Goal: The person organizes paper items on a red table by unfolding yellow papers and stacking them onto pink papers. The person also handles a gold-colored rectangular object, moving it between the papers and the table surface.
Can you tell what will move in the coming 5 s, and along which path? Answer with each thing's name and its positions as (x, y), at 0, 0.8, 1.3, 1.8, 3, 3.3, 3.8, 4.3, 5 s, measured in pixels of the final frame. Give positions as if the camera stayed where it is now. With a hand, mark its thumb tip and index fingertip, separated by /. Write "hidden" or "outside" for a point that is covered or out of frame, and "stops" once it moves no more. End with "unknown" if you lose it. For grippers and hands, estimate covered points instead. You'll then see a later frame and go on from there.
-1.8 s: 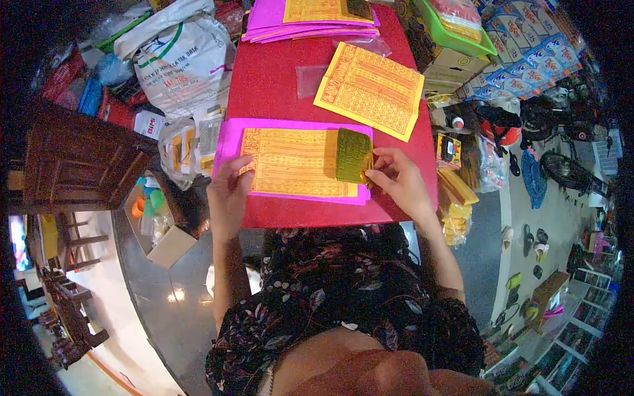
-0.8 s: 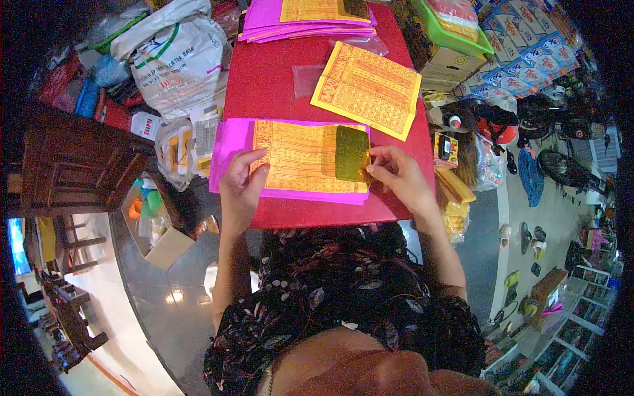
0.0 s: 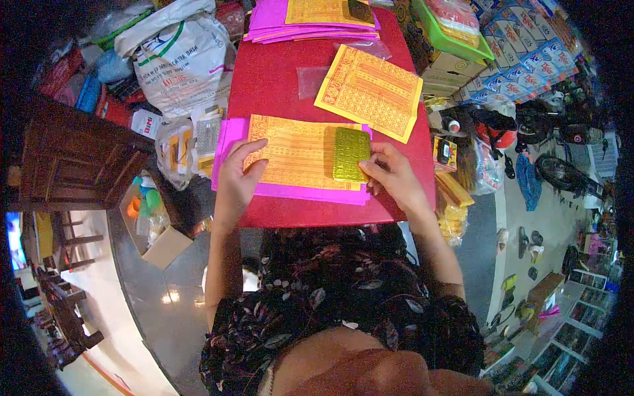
yellow printed paper sheet: (302, 153) (307, 158) (326, 26) (325, 11) (332, 7) (324, 7) stops
pink paper sheet with gold foil flap: (291, 159) (293, 159) (320, 27) (311, 11) stops
left hand: (264, 163)/(264, 143) (268, 165)/(268, 148) (243, 162)/(239, 152) (252, 164)/(247, 153) (278, 168)/(284, 161) (245, 151)/(253, 149) (215, 142)/(227, 148) (180, 147)/(196, 156) (243, 160)/(245, 155)
right hand: (363, 163)/(365, 152) (361, 164)/(368, 155) (403, 34)/(406, 26) (368, 12)/(373, 10) (376, 28)/(383, 24) (352, 12)/(372, 10) outside (357, 7)/(361, 8) (387, 132)/(388, 114)

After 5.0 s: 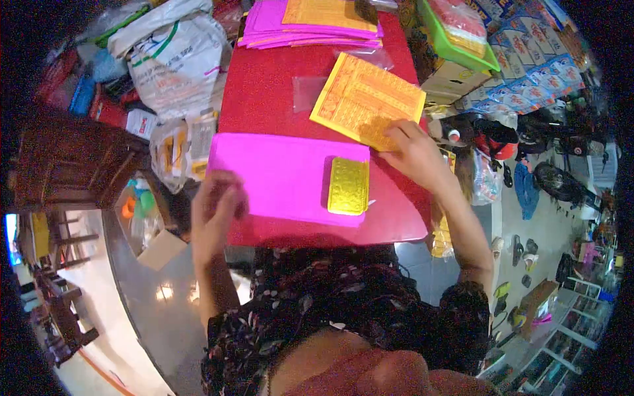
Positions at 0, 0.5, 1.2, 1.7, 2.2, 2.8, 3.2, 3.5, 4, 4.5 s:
yellow printed paper sheet: (369, 101) (369, 101) (374, 99) (375, 99) (378, 100) (380, 100) (381, 95) (386, 80) (376, 89) (374, 65)
yellow printed paper sheet: hidden hidden hidden hidden hidden hidden hidden (380, 128) (375, 133) (366, 126)
stack of yellow printed papers: (369, 103) (370, 107) (372, 125) (375, 128) (378, 128) (383, 127) (384, 123) (380, 121) (375, 133) (365, 126)
left hand: (233, 187)/(235, 181) (300, 179)/(300, 176) (330, 107)/(330, 104) (336, 92)/(338, 95) (336, 92)/(336, 96) (332, 92)/(336, 94) (319, 100)/(319, 104) (317, 105)/(314, 108) (348, 51)/(358, 61) (347, 30)/(358, 25)
right hand: (386, 153)/(388, 134) (399, 143)/(400, 140) (407, 139)/(409, 124) (403, 143)/(408, 134) (396, 145)/(406, 133) (394, 142)/(400, 133) (430, 111)/(433, 108) (447, 83)/(449, 78) (416, 138)/(412, 125) (403, 139)/(445, 106)

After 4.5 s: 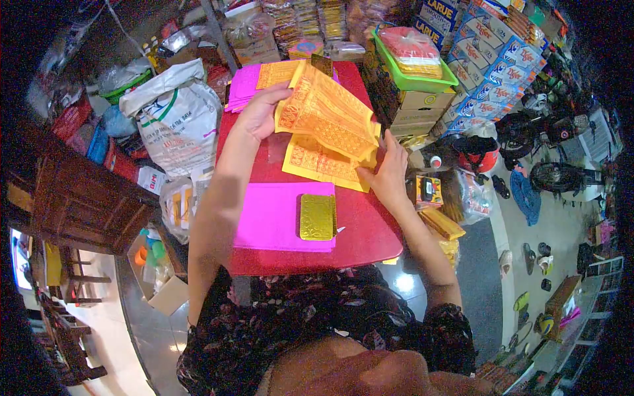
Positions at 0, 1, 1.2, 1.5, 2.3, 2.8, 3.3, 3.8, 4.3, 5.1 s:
yellow printed paper sheet: (325, 112) (217, 159) (222, 182) (240, 200) (253, 219) (267, 216) (277, 217) (277, 218) (280, 218) (277, 151)
pink paper sheet with gold foil flap: (277, 216) (277, 216) (277, 216) (277, 216) (271, 217) (271, 217) (269, 216) (268, 217) (268, 218) (267, 153)
yellow printed paper sheet: (325, 164) (290, 155) stops
stack of yellow printed papers: (325, 164) (291, 157) stops
left hand: (291, 90)/(302, 83) (179, 210)/(189, 194) (188, 224)/(194, 199) (206, 212)/(203, 192) (229, 237)/(222, 218) (244, 237)/(237, 219) (253, 236)/(247, 219) (232, 226)/(220, 208) (252, 221)/(244, 205) (233, 230)/(218, 216)
right hand: (362, 170)/(390, 131) (272, 159)/(281, 158) (263, 183)/(272, 178) (282, 198)/(288, 191) (338, 219)/(338, 204) (339, 218)/(338, 205) (339, 215)/(338, 204) (341, 212)/(341, 203) (343, 209)/(340, 202) (339, 145)/(341, 140)

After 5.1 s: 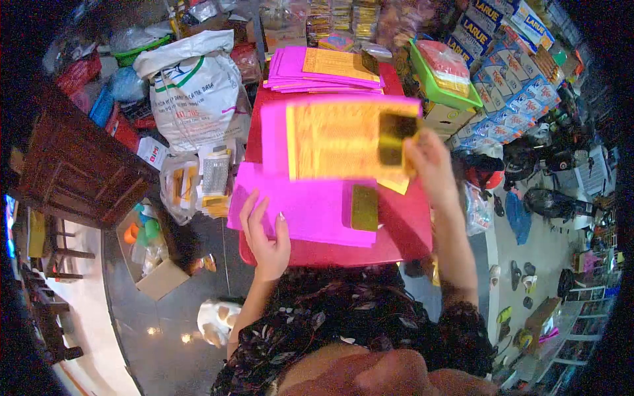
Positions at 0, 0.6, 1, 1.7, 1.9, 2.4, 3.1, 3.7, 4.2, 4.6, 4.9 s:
yellow printed paper sheet: (347, 139) (339, 63) stops
pink paper sheet with gold foil flap: (335, 138) (327, 61) stops
yellow printed paper sheet: (394, 185) (394, 185) (394, 185) (395, 144) (404, 140) (412, 143) (403, 142) (402, 143) (401, 135) (398, 136) (396, 138)
stack of yellow printed papers: (394, 185) (394, 185) (394, 185) (395, 146) (404, 143) (412, 146) (406, 146) (405, 147) (403, 141) (396, 147) (395, 149)
left hand: (279, 215)/(266, 198) (282, 209)/(272, 191) (286, 208)/(279, 192) (290, 208)/(290, 197) (318, 182)/(315, 171) (365, 136)/(365, 142) (363, 131)/(364, 131) (363, 132)/(362, 130) (366, 132)/(364, 130) (365, 137)/(364, 130) (362, 139)/(361, 132)
right hand: (406, 145)/(406, 140) (371, 67)/(375, 63) (396, 126)/(397, 118) (405, 182)/(406, 178) (411, 179)/(411, 173) (401, 190)/(409, 184) (408, 181)/(407, 175) (405, 184)/(407, 179) (382, 154)/(388, 150) (388, 150)/(392, 148) (382, 152)/(392, 152)

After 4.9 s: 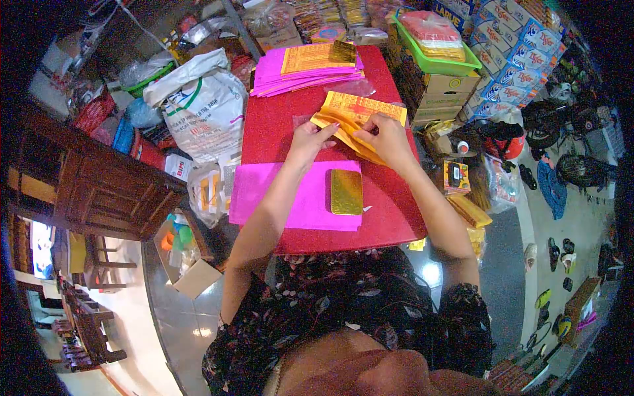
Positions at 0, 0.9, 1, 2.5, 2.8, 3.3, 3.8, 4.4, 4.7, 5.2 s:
yellow printed paper sheet: (361, 117) (355, 120) (354, 121) (357, 109) (366, 103) (388, 56) (363, 73) (262, 163) (276, 187) (258, 183)
stack of yellow printed papers: (357, 129) (345, 133) (344, 133) (368, 140) (365, 141) (364, 127) (359, 129) stops
left hand: (335, 125)/(335, 119) (321, 134)/(321, 129) (318, 133)/(317, 129) (339, 135)/(347, 121) (337, 143)/(344, 131) (338, 142)/(345, 126) (284, 69)/(308, 65) (223, 147)/(254, 143) (235, 191)/(228, 170) (224, 187)/(228, 173)
right hand: (356, 134)/(369, 132) (361, 128)/(366, 123) (359, 129)/(365, 120) (361, 108)/(365, 101) (377, 85)/(379, 80) (410, 33)/(413, 27) (405, 38)/(407, 31) (295, 179)/(291, 169) (281, 230)/(274, 223) (287, 199)/(281, 192)

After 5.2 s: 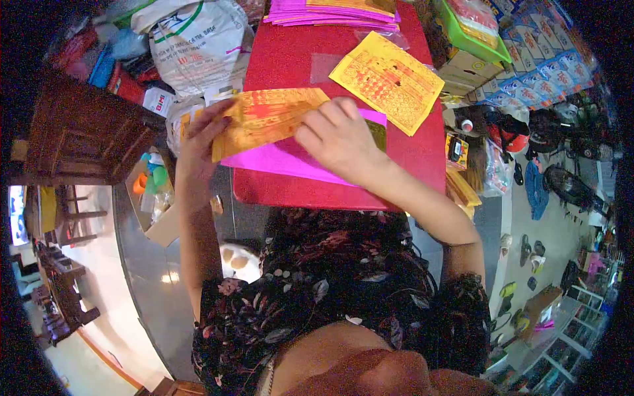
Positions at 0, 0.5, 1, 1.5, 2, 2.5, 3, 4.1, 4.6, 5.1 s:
yellow printed paper sheet: (267, 119) (279, 142) (306, 137) (326, 141) (326, 140) (328, 139) (331, 136) outside outside outside
pink paper sheet with gold foil flap: (295, 156) (325, 154) (316, 139) (315, 138) (315, 138) (315, 137) (313, 136) outside outside outside
left hand: (225, 120)/(231, 103) (233, 141)/(235, 127) (264, 116)/(274, 103) (294, 123)/(298, 108) (291, 120)/(296, 105) (304, 125)/(304, 106) (302, 127)/(301, 109) (266, 108)/(252, 89) (273, 111)/(265, 94) (274, 113)/(270, 96)
right hand: (310, 143)/(305, 133) (362, 168)/(369, 155) (395, 161)/(401, 150) (390, 158)/(393, 147) (389, 158)/(391, 148) (390, 156)/(390, 139) (387, 152)/(397, 128) outside (389, 3)/(396, 4) (398, 104)/(398, 88)

